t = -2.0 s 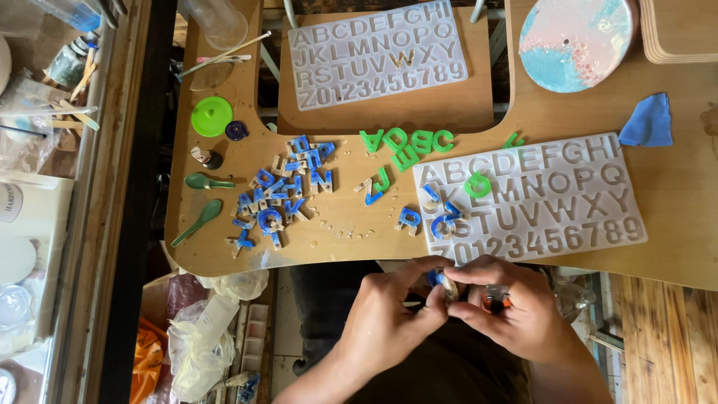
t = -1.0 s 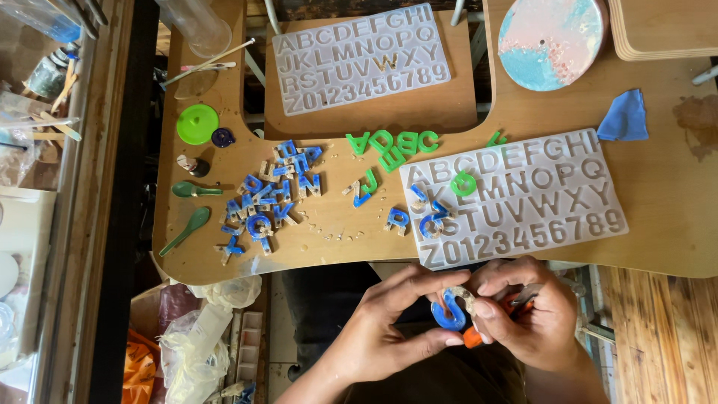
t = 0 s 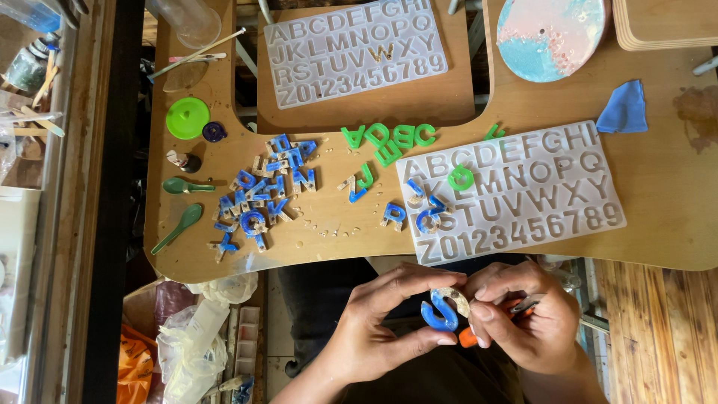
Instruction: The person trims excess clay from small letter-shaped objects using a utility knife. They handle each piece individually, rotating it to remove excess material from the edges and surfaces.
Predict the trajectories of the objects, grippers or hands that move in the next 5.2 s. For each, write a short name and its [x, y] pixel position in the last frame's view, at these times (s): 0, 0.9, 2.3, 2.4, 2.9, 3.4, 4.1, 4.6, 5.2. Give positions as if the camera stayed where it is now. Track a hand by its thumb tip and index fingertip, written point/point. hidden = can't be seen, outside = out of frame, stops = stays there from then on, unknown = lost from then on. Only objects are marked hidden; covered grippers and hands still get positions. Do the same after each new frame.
blue and beige letter S: [445, 309] [451, 308] [451, 314] [452, 314] [442, 310] [436, 306] [421, 317] [418, 317] [419, 324]
orange utility knife: [497, 316] [501, 317] [499, 325] [499, 325] [506, 320] [512, 297] [470, 312] stops
left hand: [453, 342]/[455, 282] [460, 337]/[450, 271] [442, 332]/[444, 310] [440, 328]/[442, 311] [436, 335]/[459, 281] [442, 332]/[452, 287] [439, 365]/[438, 295] [435, 346]/[431, 295] [437, 355]/[432, 302]
right hand: [481, 304]/[487, 298] [474, 309]/[481, 297] [479, 313]/[465, 303] [476, 316]/[467, 305] [463, 317]/[478, 306] [512, 301]/[514, 288] [451, 341]/[448, 318] [446, 342]/[441, 311] [448, 349]/[443, 318]

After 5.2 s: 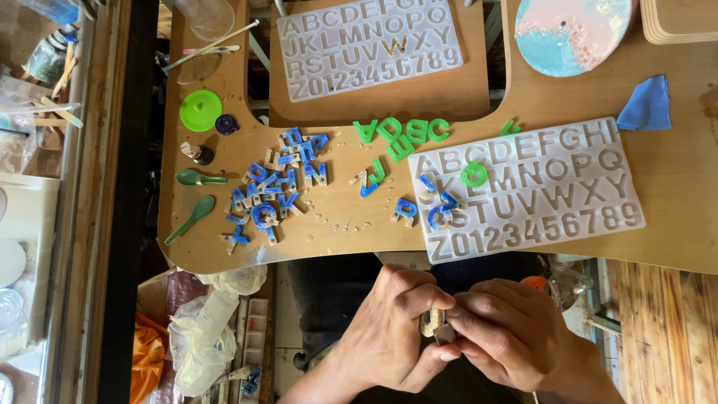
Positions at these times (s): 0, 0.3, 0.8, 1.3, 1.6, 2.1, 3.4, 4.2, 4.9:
blue and beige letter S: [431, 321] [431, 323] [432, 325] [432, 328] [430, 327] [430, 330] [423, 284] [435, 285] [438, 293]
orange utility knife: [487, 309] [487, 309] [486, 310] [485, 309] [483, 311] [484, 308] [493, 281] [501, 282] [507, 301]
left hand: [450, 352]/[445, 299] [450, 352]/[448, 304] [449, 354]/[444, 301] [449, 352]/[447, 308] [453, 359]/[444, 301] [446, 353]/[446, 308] [402, 282]/[436, 260] [416, 280]/[444, 248] [429, 307]/[445, 255]
right hand: [459, 347]/[455, 316] [461, 347]/[455, 313] [461, 349]/[456, 319] [461, 345]/[453, 312] [462, 352]/[454, 320] [461, 346]/[452, 312] [497, 285]/[474, 252] [464, 283]/[446, 258] [457, 297]/[461, 293]

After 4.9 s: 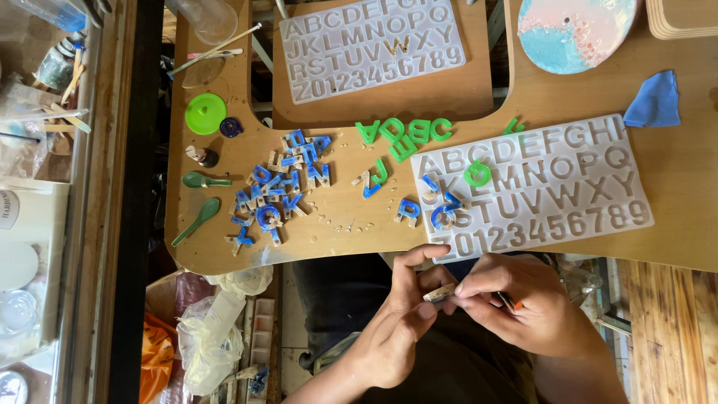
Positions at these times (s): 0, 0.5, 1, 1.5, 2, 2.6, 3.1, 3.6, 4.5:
orange utility knife: [509, 301] [508, 295] [510, 296] [506, 297] [501, 303] [499, 306] [491, 298] stops
left hand: [430, 307]/[446, 255] [429, 291]/[446, 274] [433, 298]/[442, 279] [435, 302]/[442, 278] [446, 300]/[446, 283] [445, 307]/[461, 273] [462, 339]/[447, 271] [456, 330]/[441, 273] [458, 331]/[442, 277]
right hand: [459, 297]/[463, 293] [458, 298]/[457, 284] [457, 295]/[456, 286] [454, 292]/[468, 284] [457, 298]/[453, 283] [455, 302]/[472, 288] [463, 317]/[452, 300] [459, 323]/[448, 296] [459, 323]/[449, 298]

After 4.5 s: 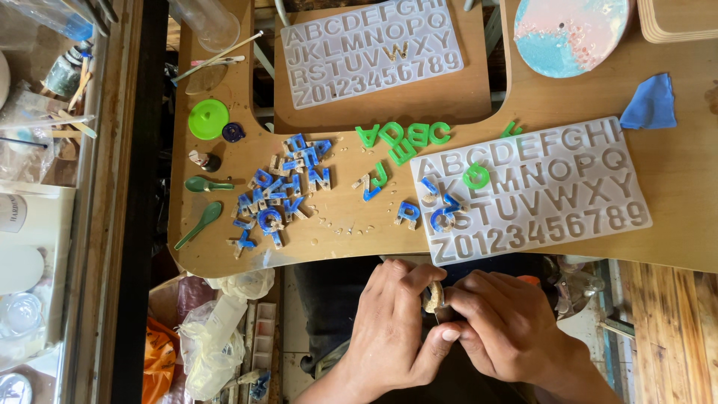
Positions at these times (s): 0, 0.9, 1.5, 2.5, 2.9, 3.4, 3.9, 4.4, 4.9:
blue and beige letter S: [433, 297] [432, 305] [426, 293] [435, 287] [439, 290] [454, 284] stops
orange utility knife: [485, 300] [482, 302] [483, 294] [496, 286] [498, 294] [513, 293] stops
left hand: [455, 329]/[440, 277] [458, 336]/[440, 285] [431, 306]/[440, 264] [439, 302]/[440, 270] [439, 303]/[436, 282] [443, 302]/[445, 268] [435, 305]/[429, 303] [440, 302]/[440, 273] [433, 299]/[439, 273]
right hand: [457, 322]/[447, 298] [456, 330]/[448, 305] [460, 315]/[458, 271] [455, 284]/[466, 285] [459, 296]/[453, 274] [474, 291]/[477, 268] [472, 296]/[480, 277] [469, 295]/[481, 277] [468, 293]/[476, 264]

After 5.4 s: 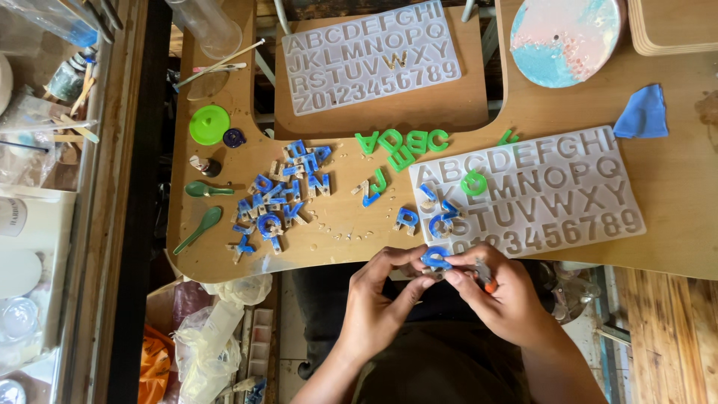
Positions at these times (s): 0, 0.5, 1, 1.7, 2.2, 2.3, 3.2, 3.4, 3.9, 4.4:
blue and beige letter S: [436, 260] [476, 222] [460, 199] stops
blue and beige letter K: [293, 214] [293, 214] [293, 214] [323, 222] [421, 274] [427, 279] [443, 287] [440, 283] [439, 283] [448, 289]
orange utility knife: [487, 278] [510, 236] [509, 216] [492, 248] [485, 298] [494, 302] [515, 310] [507, 307] [503, 312] [500, 302]
left hand: [432, 281]/[424, 251] [383, 257]/[386, 258] [290, 233]/[279, 233] [322, 229]/[313, 217] [427, 291]/[402, 270] [437, 306]/[409, 270] [427, 303]/[420, 275] [425, 292]/[420, 281] [419, 286]/[414, 291] [435, 309]/[432, 288]
right hand: [454, 277]/[453, 267] [487, 236]/[486, 226] [484, 213]/[486, 194] [467, 250]/[457, 229] [440, 295]/[445, 280] [447, 300]/[457, 287] [466, 304]/[477, 291] [462, 299]/[471, 288] [459, 296]/[462, 291] [467, 298]/[477, 288]

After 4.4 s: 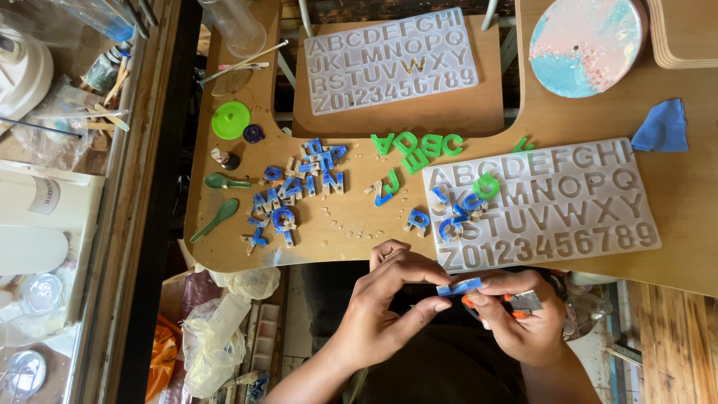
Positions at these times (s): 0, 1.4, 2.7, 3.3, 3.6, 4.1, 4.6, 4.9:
blue and beige letter K: [459, 287] [445, 272] [458, 274] [459, 283] [459, 283] [458, 285] [462, 284] [464, 283]
orange utility knife: [510, 304] [492, 270] [501, 280] [503, 288] [503, 288] [504, 292] [508, 293] [511, 292]
left hand: [446, 303]/[444, 283] [436, 287]/[430, 286] [450, 292]/[446, 289] [445, 304]/[436, 304] [450, 303]/[448, 295] [452, 306]/[445, 300] [448, 297]/[446, 303] [451, 293]/[446, 292]
right hand: [478, 298]/[488, 289] [455, 273]/[451, 261] [474, 272]/[473, 259] [472, 287]/[473, 277] [471, 287]/[474, 277] [471, 291]/[473, 280] [473, 292]/[475, 281] [474, 286]/[479, 276]

